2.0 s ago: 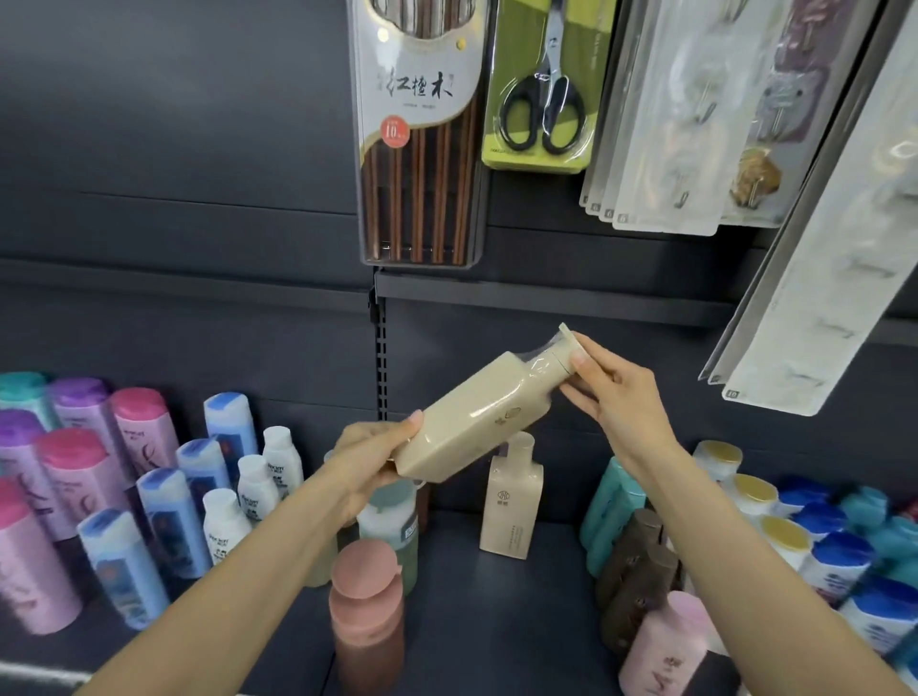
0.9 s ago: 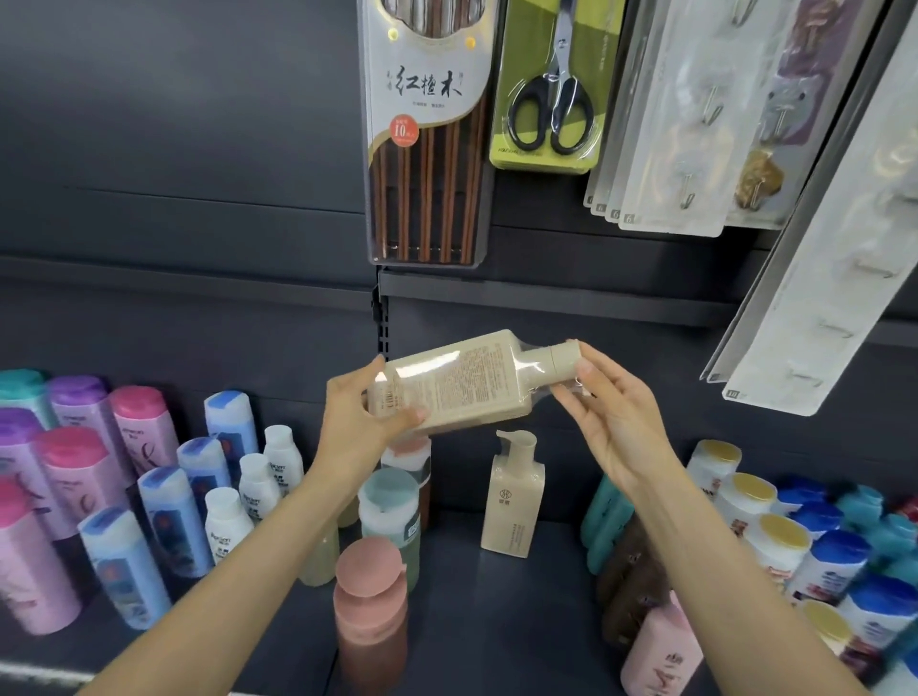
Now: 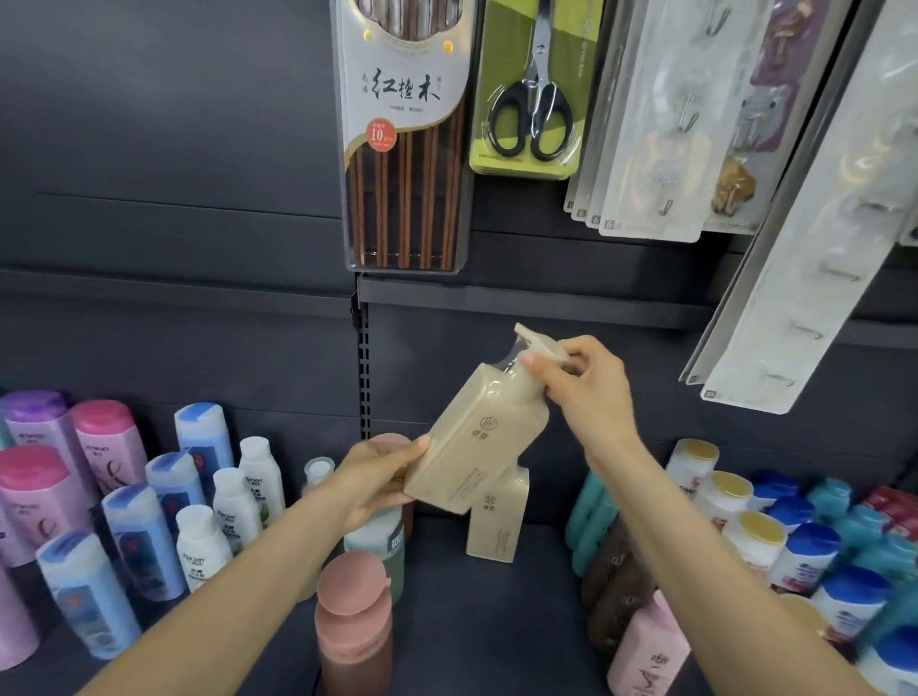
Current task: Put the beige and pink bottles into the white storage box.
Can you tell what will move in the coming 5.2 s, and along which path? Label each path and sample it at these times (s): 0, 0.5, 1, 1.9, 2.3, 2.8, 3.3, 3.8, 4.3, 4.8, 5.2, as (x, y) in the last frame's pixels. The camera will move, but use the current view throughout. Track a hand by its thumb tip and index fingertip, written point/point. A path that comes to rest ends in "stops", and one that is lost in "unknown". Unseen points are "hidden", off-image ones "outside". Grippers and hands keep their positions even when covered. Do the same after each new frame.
beige pump bottle: (483, 429) (500, 509) (502, 549) stops
beige pump bottle: (498, 512) (498, 512) (498, 512) (489, 491) (485, 484) (481, 407) (462, 380) (450, 366) (450, 355) (460, 392) (468, 399)
left hand: (430, 441)/(429, 462) (410, 492)/(406, 459) (397, 504)/(396, 475) (394, 507)/(396, 476) (394, 507)/(396, 475) (419, 413)/(411, 432) (398, 385)/(393, 398) (376, 378)/(360, 336) (376, 375)/(357, 322) (385, 398)/(386, 422) (406, 409)/(412, 435)
right hand: (522, 352)/(540, 354) (489, 439)/(513, 436) (492, 491)/(515, 486) (494, 455)/(510, 431) (486, 443)/(497, 431) (535, 346)/(538, 344) (552, 349)/(552, 319) (565, 371)/(550, 359) (574, 367)/(557, 344) (532, 355)/(540, 340) (514, 334)/(530, 323)

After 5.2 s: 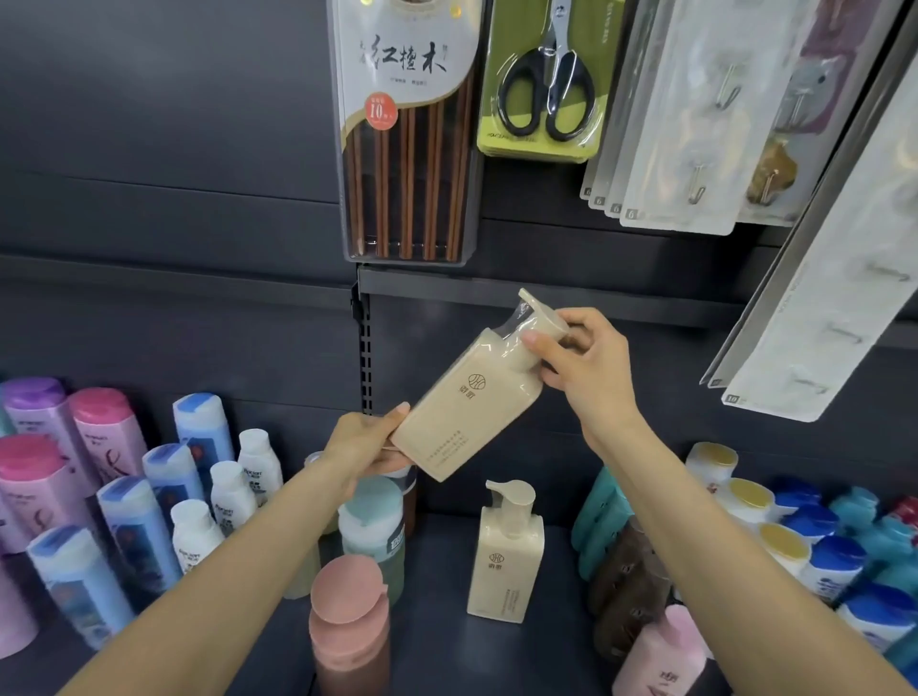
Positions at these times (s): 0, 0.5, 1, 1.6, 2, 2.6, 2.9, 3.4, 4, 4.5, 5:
beige pump bottle: (473, 396) (495, 446) (498, 489) (492, 487) (511, 476) stops
pink pump bottle: (350, 634) (350, 634) (350, 634) (350, 634) (350, 634) (354, 636) (352, 635) (354, 625) (317, 620) (305, 630) (281, 623)
left hand: (407, 407)/(413, 434) (410, 467)/(408, 427) (408, 478)/(403, 443) (395, 480)/(387, 459) (308, 509)/(320, 495) outside/(256, 664) outside/(257, 667) outside/(254, 675) (315, 629)/(308, 545) (296, 590)/(277, 548) (247, 612)/(241, 535)
right hand: (523, 333)/(540, 321) (497, 394)/(508, 375) (505, 456)/(509, 440) (502, 448)/(508, 426) (450, 482)/(432, 467) (324, 695)/(378, 598) (320, 681)/(374, 604) (318, 656)/(380, 593) (279, 656)/(344, 561) (261, 659)/(321, 567) (231, 650)/(281, 571)

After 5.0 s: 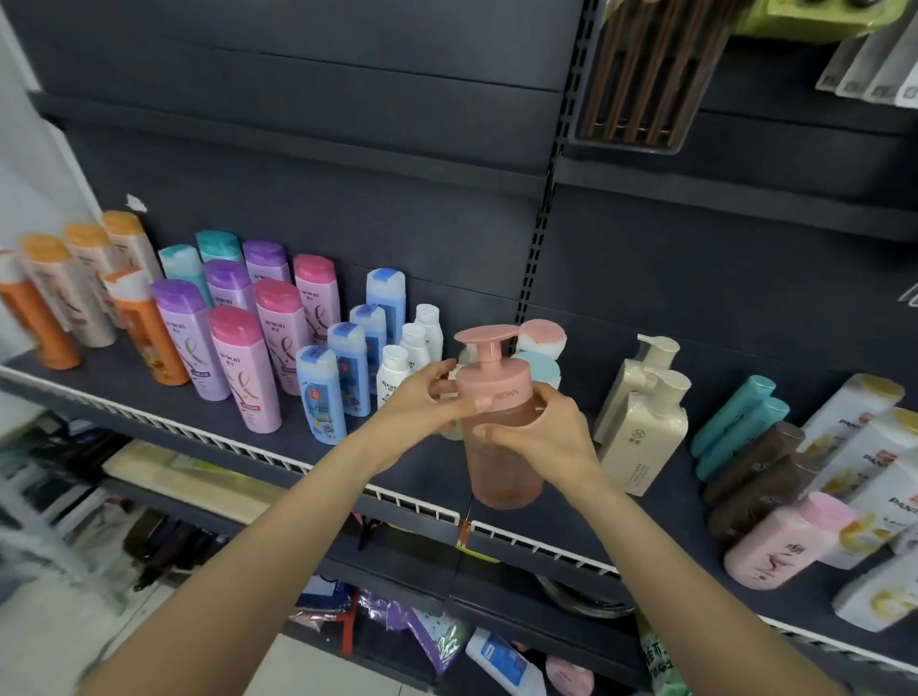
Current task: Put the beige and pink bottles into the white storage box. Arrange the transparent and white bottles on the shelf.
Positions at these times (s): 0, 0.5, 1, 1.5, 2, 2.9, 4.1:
pink pump bottle: (499, 423) (353, 420) (62, 397) outside outside outside outside
left hand: (493, 402)/(465, 361) (340, 434)/(327, 394) (41, 411)/(39, 374) outside outside outside outside
right hand: (477, 426)/(502, 388) (336, 415)/(346, 388) (66, 396)/(84, 371) outside outside outside outside

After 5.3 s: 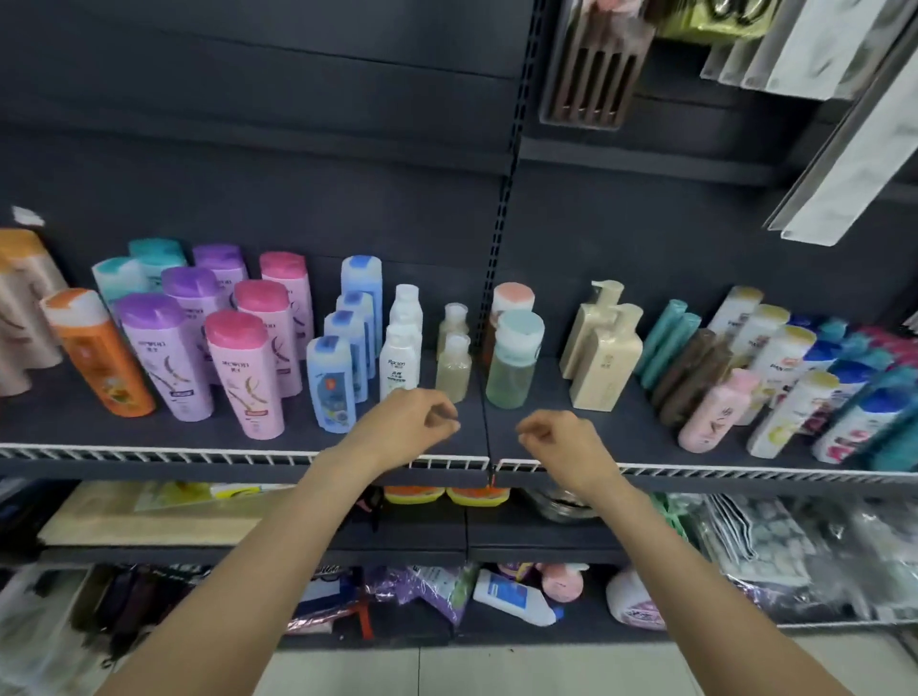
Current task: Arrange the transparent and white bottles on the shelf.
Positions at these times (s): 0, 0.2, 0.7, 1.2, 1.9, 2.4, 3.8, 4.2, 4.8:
green bottle with white collar: (514, 359) (514, 359) (516, 350) (512, 355) (527, 291) (518, 235) (516, 238) (511, 241) (502, 245)
left hand: (458, 423)/(457, 417) (482, 394)/(477, 389) (465, 339)/(468, 325) (460, 342)/(465, 328) (490, 279)/(492, 303) (501, 232)/(469, 214) (478, 223)/(477, 237) (461, 229)/(464, 236) (457, 232)/(456, 234)
right hand: (525, 432)/(515, 430) (539, 393)/(530, 389) (523, 325)/(534, 301) (503, 335)/(519, 311) (576, 251)/(574, 253) (573, 235)/(560, 244) (568, 223)/(561, 216) (557, 234)/(558, 207) (558, 228)/(559, 200)

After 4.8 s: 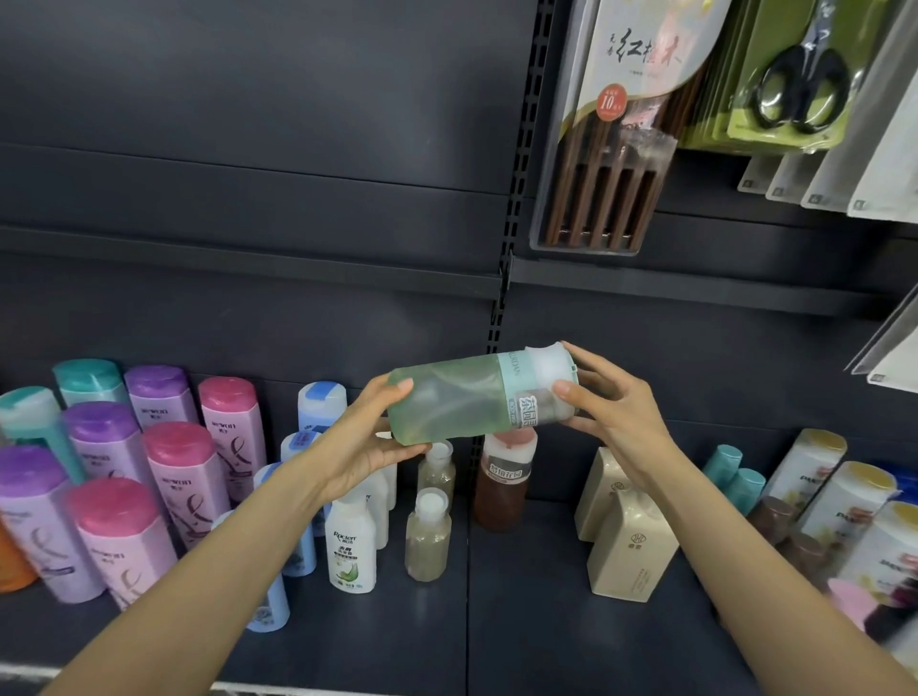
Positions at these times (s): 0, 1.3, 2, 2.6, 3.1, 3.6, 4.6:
green bottle with white collar: (483, 393) (521, 498) (513, 523) stops
pink bottle with white collar: (505, 479) (505, 479) (505, 479) (496, 430) (505, 412) (557, 368) (683, 374)
left hand: (416, 385)/(421, 379) (444, 485)/(447, 465) (444, 502)/(445, 490) (450, 460)/(451, 430) (451, 459)/(451, 433) (474, 424)/(461, 405) (474, 391)/(477, 379)
right hand: (555, 383)/(557, 343) (520, 478)/(520, 428) (529, 514)/(491, 460) (506, 442)/(512, 407) (498, 443)/(517, 414) (539, 374)/(557, 360) (640, 372)/(614, 345)

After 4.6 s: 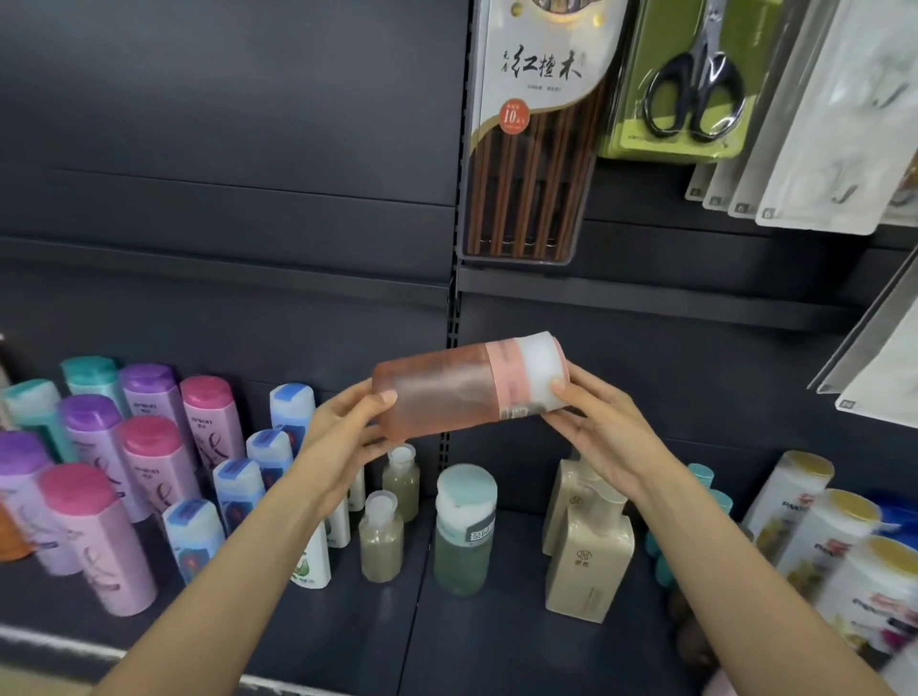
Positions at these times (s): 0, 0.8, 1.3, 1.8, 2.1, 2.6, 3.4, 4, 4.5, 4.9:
pink bottle with white collar: (470, 385) (491, 378) (473, 358) (464, 364) (461, 360) (451, 365) (461, 372) (466, 383) (458, 426) (454, 449)
left hand: (391, 397)/(399, 385) (421, 400)/(422, 368) (414, 406)/(408, 366) (398, 387)/(389, 346) (406, 407)/(404, 355) (387, 378)/(387, 361) (416, 441)/(403, 369) (436, 445)/(428, 392) (406, 477)/(412, 438) (407, 476)/(411, 441)
right hand: (551, 384)/(540, 356) (565, 365)/(564, 340) (547, 325)/(542, 314) (550, 326)/(531, 325) (542, 331)/(521, 336) (537, 341)/(521, 322) (525, 340)/(519, 321) (475, 355)/(495, 312) (454, 423)/(467, 377) (459, 452)/(467, 412)

